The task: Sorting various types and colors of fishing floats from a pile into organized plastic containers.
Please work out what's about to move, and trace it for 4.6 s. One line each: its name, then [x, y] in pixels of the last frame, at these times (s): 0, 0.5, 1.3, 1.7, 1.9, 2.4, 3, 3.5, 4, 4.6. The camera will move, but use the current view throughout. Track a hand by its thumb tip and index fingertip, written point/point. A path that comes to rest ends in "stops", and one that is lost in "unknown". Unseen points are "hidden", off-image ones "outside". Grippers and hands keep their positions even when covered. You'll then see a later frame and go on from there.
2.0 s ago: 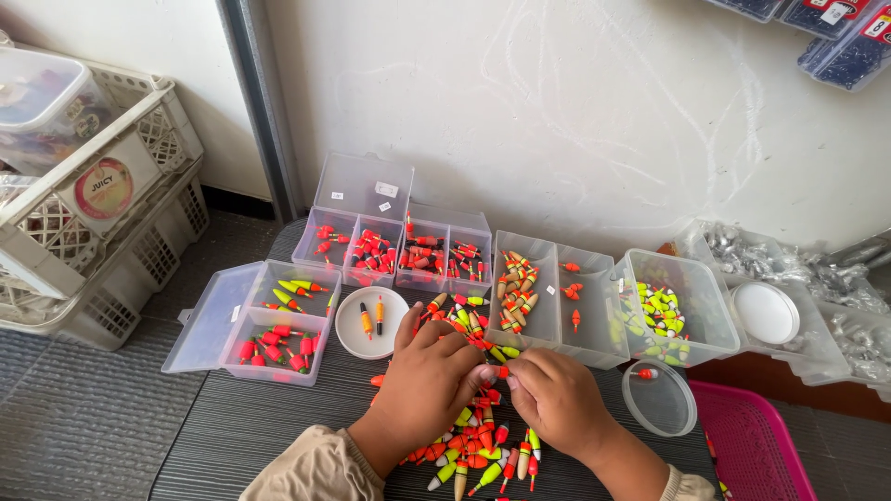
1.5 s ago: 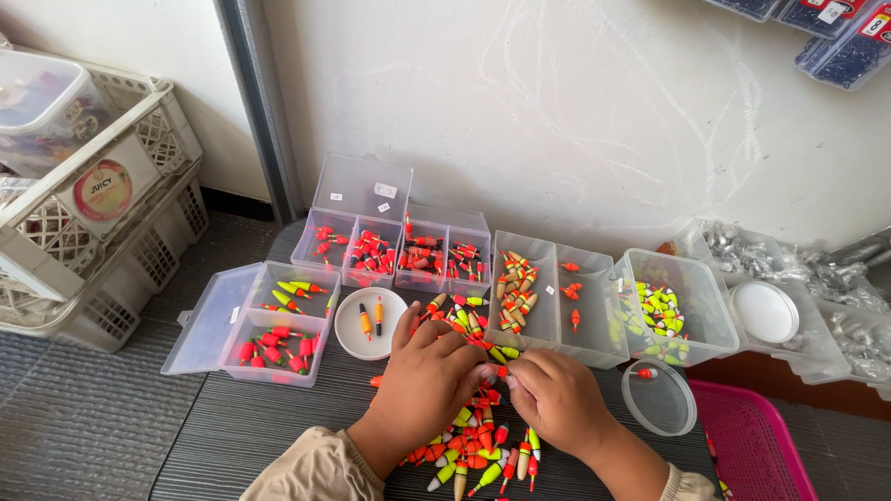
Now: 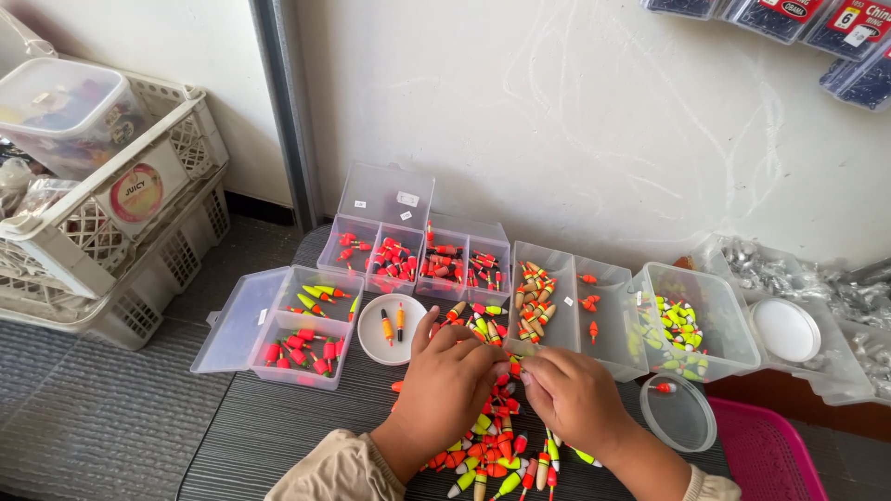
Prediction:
left hand: [502, 367]/[501, 352] [456, 314]/[443, 277] [495, 361]/[488, 360] [500, 366]/[492, 353] [493, 372]/[496, 352] [503, 368]/[495, 354] [496, 372]/[503, 351] [506, 371]/[499, 352] [432, 290]/[434, 271] [462, 320]/[462, 294]
right hand: [527, 376]/[526, 367] [480, 288]/[484, 266] [506, 377]/[508, 358] [517, 370]/[512, 359] [517, 370]/[514, 361] [517, 371]/[513, 362] [518, 369]/[515, 361] [516, 370]/[516, 359] [519, 368]/[517, 340] [517, 401]/[519, 382]

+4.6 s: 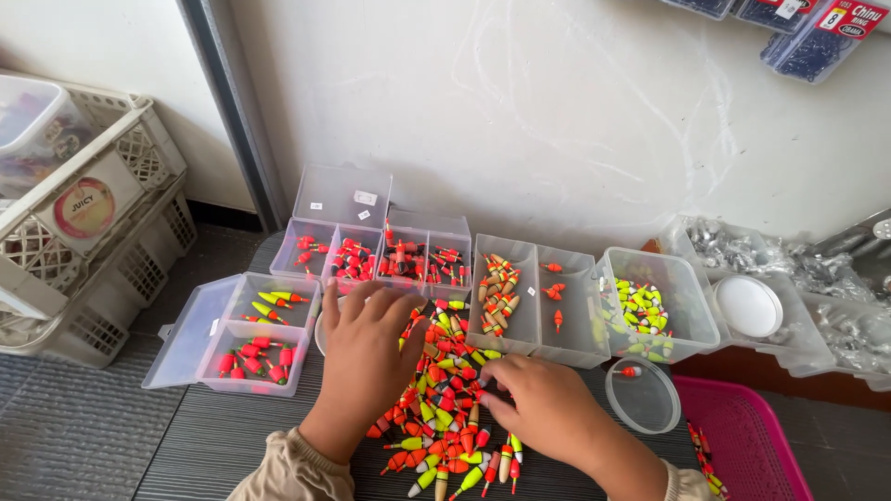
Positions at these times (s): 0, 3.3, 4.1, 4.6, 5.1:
left hand: [422, 324]/[419, 299] [618, 453]/[655, 450] unknown
right hand: [488, 400]/[491, 381] [533, 399]/[441, 388] [603, 371]/[505, 379] [539, 378]/[538, 378] [436, 450]/[423, 440]

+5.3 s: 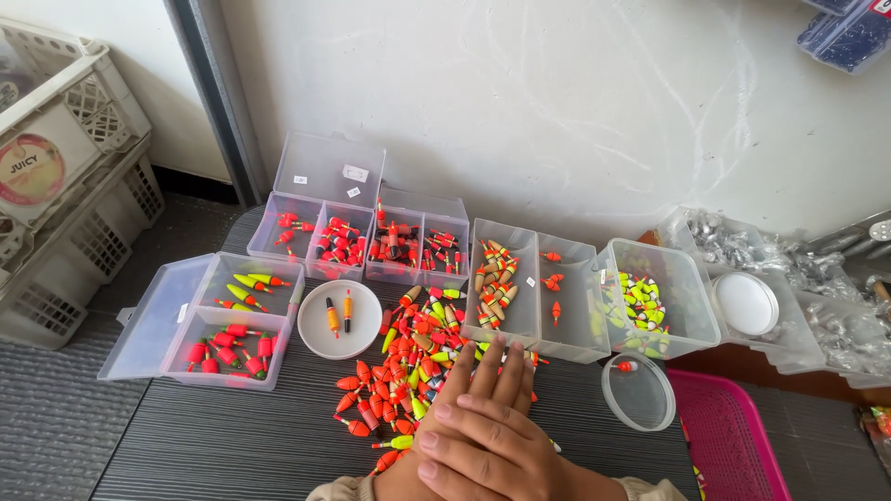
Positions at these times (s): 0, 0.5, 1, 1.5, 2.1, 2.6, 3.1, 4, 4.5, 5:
round red and black float: hidden hidden hidden hidden hidden [479, 365] [480, 348] [478, 346] [476, 344] hidden
left hand: [509, 411]/[528, 366] [494, 388]/[498, 338] [555, 481]/[592, 463] [549, 490]/[562, 471] [498, 392]/[499, 379] [465, 363]/[466, 339] [464, 352]/[464, 340] [458, 352]/[461, 341] [457, 349]/[462, 335] [331, 255]/[321, 240]
right hand: [429, 468]/[421, 462] [515, 483]/[522, 467] [523, 364]/[463, 427] [508, 391]/[448, 441] [534, 353]/[498, 349] [480, 380]/[485, 364] [487, 363]/[485, 341] [485, 356]/[485, 344] [482, 359]/[485, 343] [478, 374]/[477, 361]

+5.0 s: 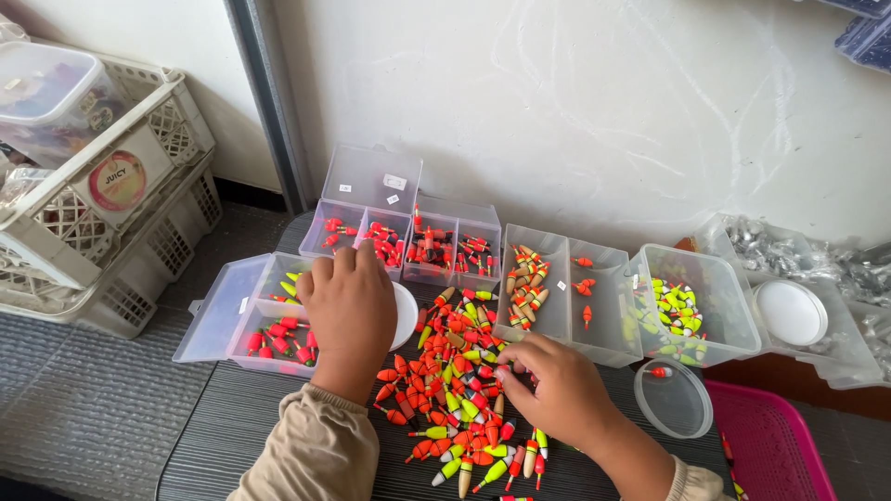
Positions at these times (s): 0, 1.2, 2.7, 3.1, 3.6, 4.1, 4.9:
orange and grey float: [486, 372] [505, 355] [507, 366] [534, 363] [649, 381] stops
orange oval float: hidden hidden hidden hidden [555, 396] [541, 393] [516, 365]
left hand: [373, 262]/[364, 248] [484, 360]/[486, 349] [490, 365]/[491, 350] [493, 362]/[495, 342] [483, 371]/[485, 355] [504, 388]/[504, 368] [496, 371]/[496, 357]
right hand: [506, 379]/[506, 366] [512, 369]/[518, 351] [506, 379]/[514, 357] [534, 375]/[537, 355] [642, 398]/[646, 380] [548, 406]/[551, 392] [511, 384]/[521, 347]

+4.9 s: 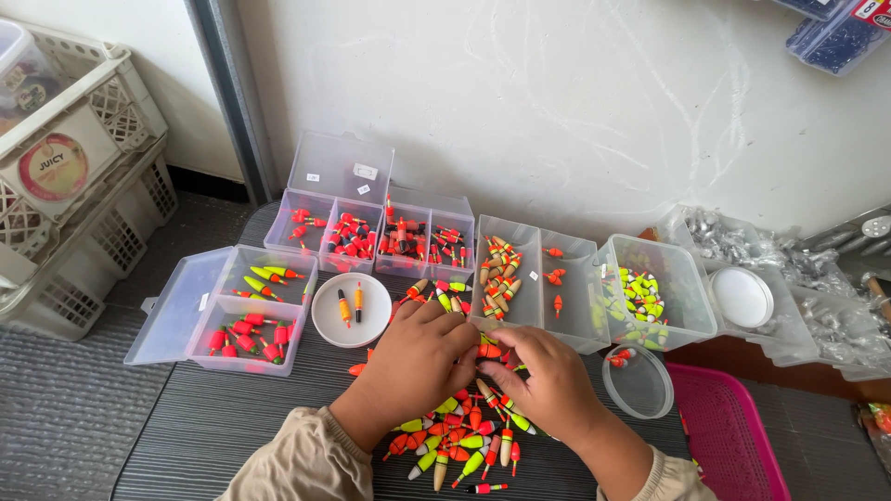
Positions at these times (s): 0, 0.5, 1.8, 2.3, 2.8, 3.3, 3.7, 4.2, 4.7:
orange oval float: [490, 351] [489, 348] [490, 352] [492, 351] [489, 353] [489, 351] [491, 351] [567, 295] [564, 280]
left hand: [469, 358]/[470, 344] [467, 356]/[470, 342] [472, 359]/[470, 347] [471, 360]/[473, 344] [471, 360]/[475, 344] [472, 358]/[475, 338] [472, 359]/[475, 340] [470, 342]/[474, 317] [478, 356]/[479, 339]
right hand: [484, 370]/[495, 333] [493, 360]/[501, 342] [488, 367]/[503, 339] [494, 362]/[503, 343] [492, 362]/[500, 351] [490, 364]/[496, 335] [490, 362]/[500, 343] [577, 306]/[589, 286] [530, 376]/[530, 364]

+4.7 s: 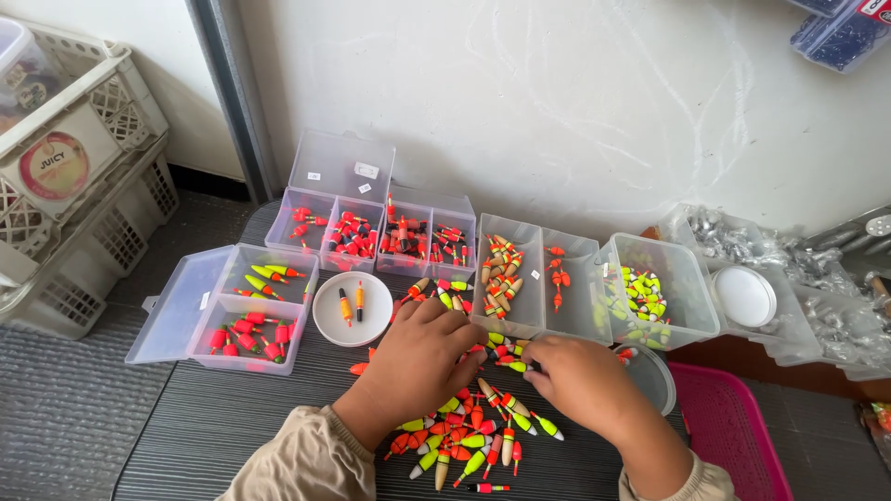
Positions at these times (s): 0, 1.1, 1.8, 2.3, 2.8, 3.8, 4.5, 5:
yellow and white float: [519, 366] [493, 351] [493, 351] [493, 350] [492, 348] [499, 348] [620, 304] hidden
right hand: [531, 376]/[531, 365] [502, 359]/[507, 348] [504, 359]/[508, 346] [500, 362]/[507, 343] [505, 357]/[508, 344] [511, 352]/[513, 343] [623, 311]/[627, 308] [533, 368]/[535, 355]

